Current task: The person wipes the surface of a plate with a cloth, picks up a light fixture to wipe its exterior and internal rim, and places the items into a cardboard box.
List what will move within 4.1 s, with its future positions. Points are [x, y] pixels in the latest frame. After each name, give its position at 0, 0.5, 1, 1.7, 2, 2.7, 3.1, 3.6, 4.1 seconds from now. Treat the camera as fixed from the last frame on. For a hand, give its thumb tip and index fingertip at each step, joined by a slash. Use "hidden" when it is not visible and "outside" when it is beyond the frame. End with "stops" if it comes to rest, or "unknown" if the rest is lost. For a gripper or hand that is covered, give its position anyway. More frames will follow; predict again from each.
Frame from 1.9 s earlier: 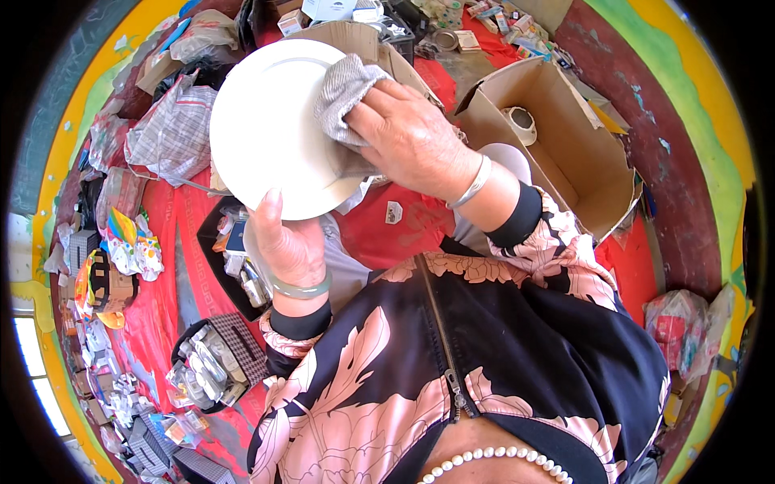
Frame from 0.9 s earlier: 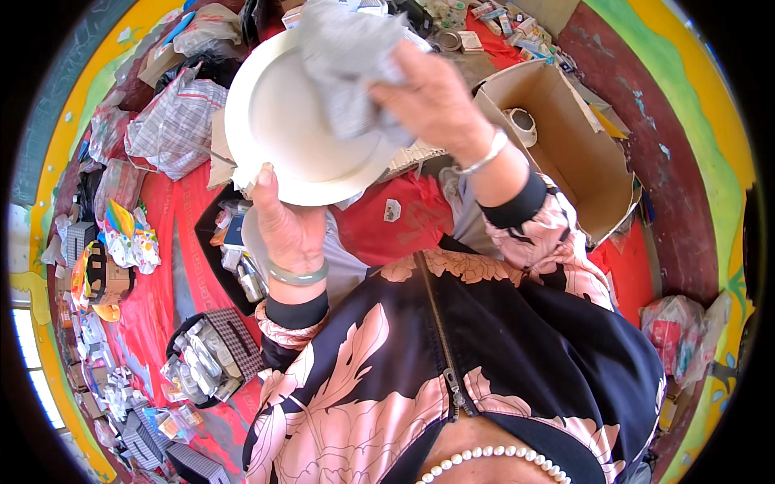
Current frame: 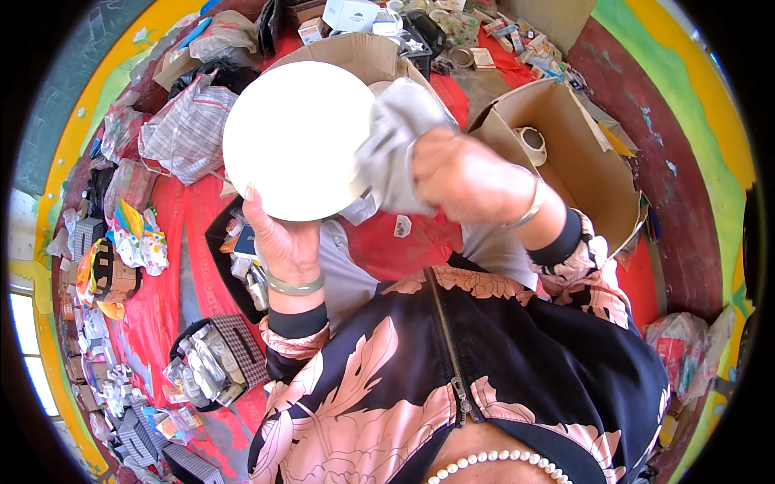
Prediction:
white round recessed light fixture: [303, 140] [327, 140] [383, 166] [412, 131] [387, 138] [385, 139] [378, 123] [358, 122] [325, 155]
grey cleaning cloth: [397, 145] [416, 140] [472, 182] [483, 179] [452, 188] [449, 190] [426, 180] [412, 194] [476, 129]
left hand: [250, 185]/[267, 147] [328, 205]/[278, 148] [360, 232]/[354, 163] [298, 182]/[344, 153] [341, 182]/[359, 133] [327, 179]/[349, 144] [374, 180]/[355, 138] [325, 159]/[324, 133] [319, 198]/[290, 158]
right hand: [443, 196]/[434, 191] [454, 80]/[419, 88] [453, 117]/[427, 120] [476, 124]/[449, 115] [450, 131]/[420, 124] [454, 134]/[431, 128] [447, 128]/[419, 121] [426, 145]/[404, 133] [513, 98]/[484, 94]

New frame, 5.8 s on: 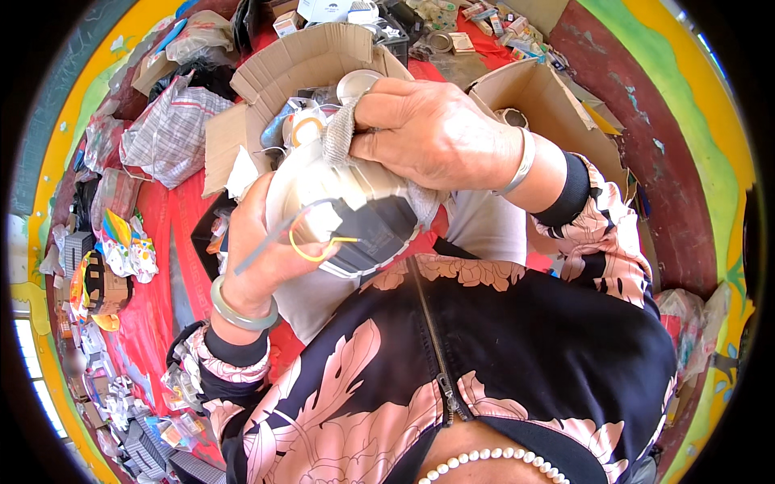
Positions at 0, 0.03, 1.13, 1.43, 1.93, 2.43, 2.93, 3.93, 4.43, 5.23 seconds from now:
white round recessed light fixture: [343, 212] [343, 210] [364, 316] [336, 332] [354, 203] [374, 220] [370, 214] [342, 185] [324, 180] [328, 184]
grey cleaning cloth: [341, 133] [342, 134] [513, 128] [502, 118] [409, 98] [361, 177] [364, 158] [423, 161] [406, 168] [396, 144]
left hand: [334, 244]/[311, 174] [336, 243]/[313, 173] [299, 389]/[261, 283] [247, 327]/[236, 250] [343, 239]/[316, 180] [364, 252]/[349, 181] [359, 245]/[332, 180] [293, 250]/[281, 194] [277, 243]/[271, 194] [285, 251]/[270, 199]
right hand: [385, 153]/[363, 146] [387, 155]/[366, 148] [525, 81]/[514, 65] [523, 76]/[509, 65] [454, 83]/[425, 39] [380, 166]/[359, 147] [386, 147]/[355, 129] [394, 133]/[380, 122] [383, 139]/[363, 131] [377, 128]/[368, 113]

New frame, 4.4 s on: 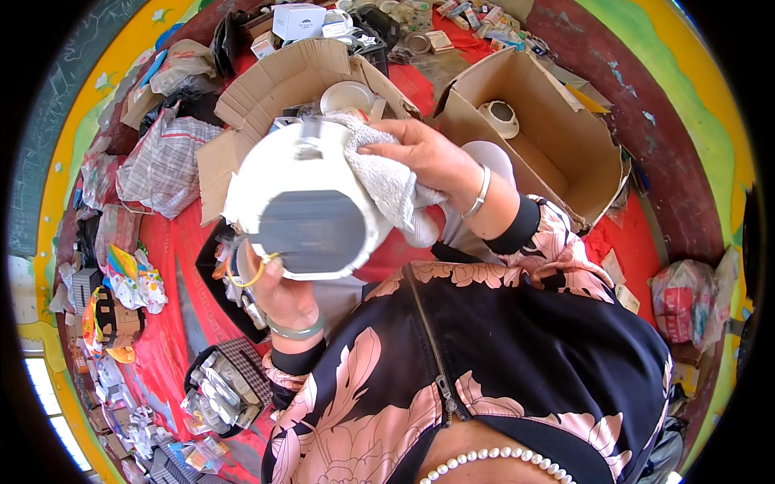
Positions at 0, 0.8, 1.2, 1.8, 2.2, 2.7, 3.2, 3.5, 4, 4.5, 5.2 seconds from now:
white round recessed light fixture: [311, 200] [316, 203] [287, 187] [276, 180] [272, 176] [274, 184] [288, 182] [304, 176] [313, 189] [300, 187] [302, 189]
grey cleaning cloth: [387, 179] [374, 157] [378, 201] [385, 137] [326, 159] [462, 105] [363, 165] [449, 100] [365, 194] [303, 156] [312, 151]
left hand: [272, 264]/[263, 218] [281, 271]/[263, 223] [251, 257]/[247, 211] [251, 251]/[239, 208] [281, 246]/[253, 208] [249, 259]/[237, 213] [285, 259]/[249, 212] [320, 228]/[266, 197] [338, 232]/[280, 197] [334, 223]/[271, 197] [340, 229]/[277, 190]
right hand: [361, 154]/[343, 148] [352, 144]/[345, 130] [366, 168]/[343, 166] [385, 130]/[365, 102] [330, 179]/[319, 150] [473, 83]/[465, 62] [399, 165]/[364, 148] [472, 88]/[455, 49] [418, 180]/[387, 188] [348, 179]/[325, 154] [378, 205]/[340, 197]

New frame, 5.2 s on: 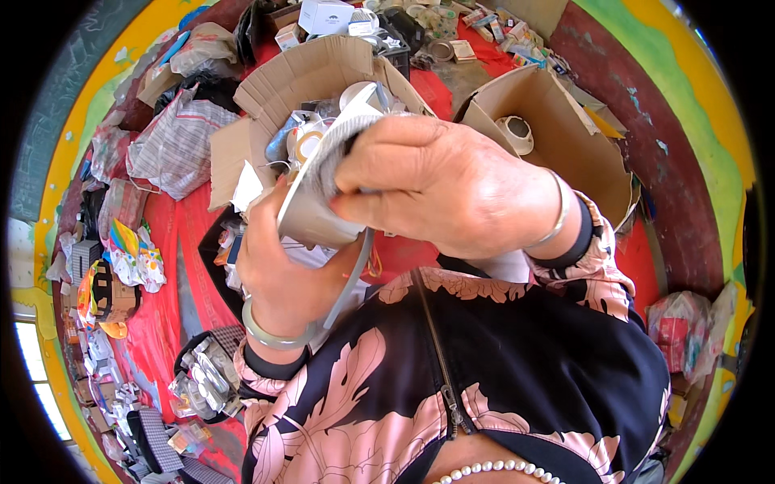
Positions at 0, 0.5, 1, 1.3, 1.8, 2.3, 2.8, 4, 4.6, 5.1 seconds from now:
white round recessed light fixture: [321, 188] [313, 183] [296, 186] [296, 186] [301, 184] [290, 176] [303, 182] [321, 172] [293, 169] [297, 131]
grey cleaning cloth: [338, 151] [340, 103] [318, 103] [417, 138] [304, 153] [398, 114] [372, 148] [364, 117] [375, 179] [379, 163]
left hand: [354, 230]/[296, 185] [343, 241]/[278, 199] [329, 234]/[269, 194] [280, 222]/[257, 192] [278, 215]/[261, 185] [233, 209]/[253, 182] [256, 199]/[269, 177] [268, 223]/[268, 187] [252, 226]/[253, 189] [301, 229]/[286, 170]
right hand: [398, 211]/[362, 201] [391, 163]/[355, 144] [372, 161]/[324, 149] [436, 116]/[404, 82] [352, 203]/[324, 168] [414, 122]/[409, 79] [393, 150]/[372, 118] [360, 107]/[351, 84] [373, 169]/[359, 153] [383, 144]/[366, 127]

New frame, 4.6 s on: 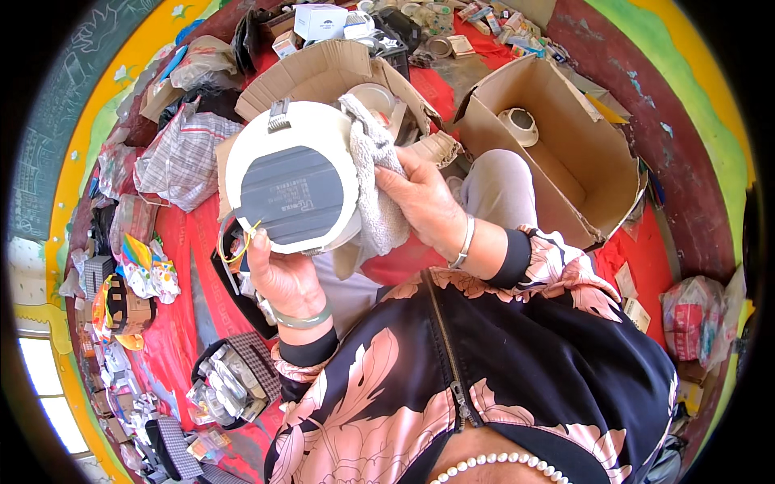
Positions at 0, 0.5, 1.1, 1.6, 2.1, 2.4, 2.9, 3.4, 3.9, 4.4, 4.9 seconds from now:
white round recessed light fixture: [294, 177] [295, 140] [369, 219] [379, 224] [337, 213] [349, 213] [352, 221] [367, 224] [333, 217] [359, 232] [337, 213]
grey cleaning cloth: [375, 181] [378, 165] [401, 161] [404, 160] [460, 112] [398, 158] [423, 119] [359, 153] [435, 94] [405, 174] [427, 94]
left hand: [257, 235]/[258, 199] [305, 235]/[287, 178] [311, 180]/[326, 181] [323, 186]/[332, 192] [256, 206]/[281, 191] [268, 203]/[300, 196] [288, 211]/[297, 211] [302, 199]/[313, 205] [248, 214]/[272, 203] [305, 213]/[303, 222] [269, 215]/[278, 212]
right hand: [372, 172]/[358, 157] [380, 147]/[363, 131] [405, 167]/[393, 165] [410, 167]/[397, 163] [473, 86]/[453, 89] [397, 161]/[382, 149] [414, 123]/[409, 114] [392, 165]/[391, 146] [437, 76]/[428, 75] [399, 173]/[381, 156] [422, 69]/[411, 56]

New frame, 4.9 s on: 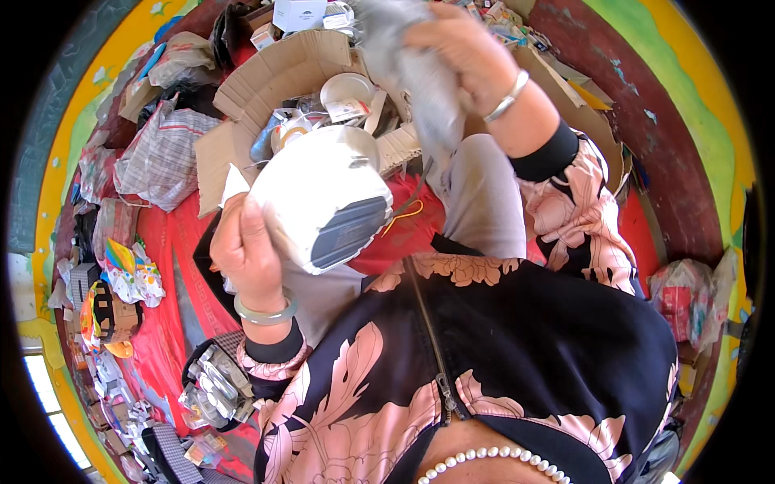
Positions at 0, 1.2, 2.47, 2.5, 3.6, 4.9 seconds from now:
white round recessed light fixture: [320, 198] [319, 225] [298, 225] [293, 231] [311, 217] [293, 176]
grey cleaning cloth: [412, 75] [384, 166] [470, 118] [473, 120] [276, 157] [330, 81]
left hand: [249, 203]/[258, 199] [221, 234]/[255, 205] [213, 246]/[242, 229] [203, 255]/[234, 237] [224, 226]/[255, 191] [251, 205]/[263, 185]
right hand: [407, 50]/[396, 37] [404, 164]/[387, 139] [448, 74]/[427, 72] [455, 74]/[436, 72] [349, 156]/[311, 140] [347, 81]/[325, 66]

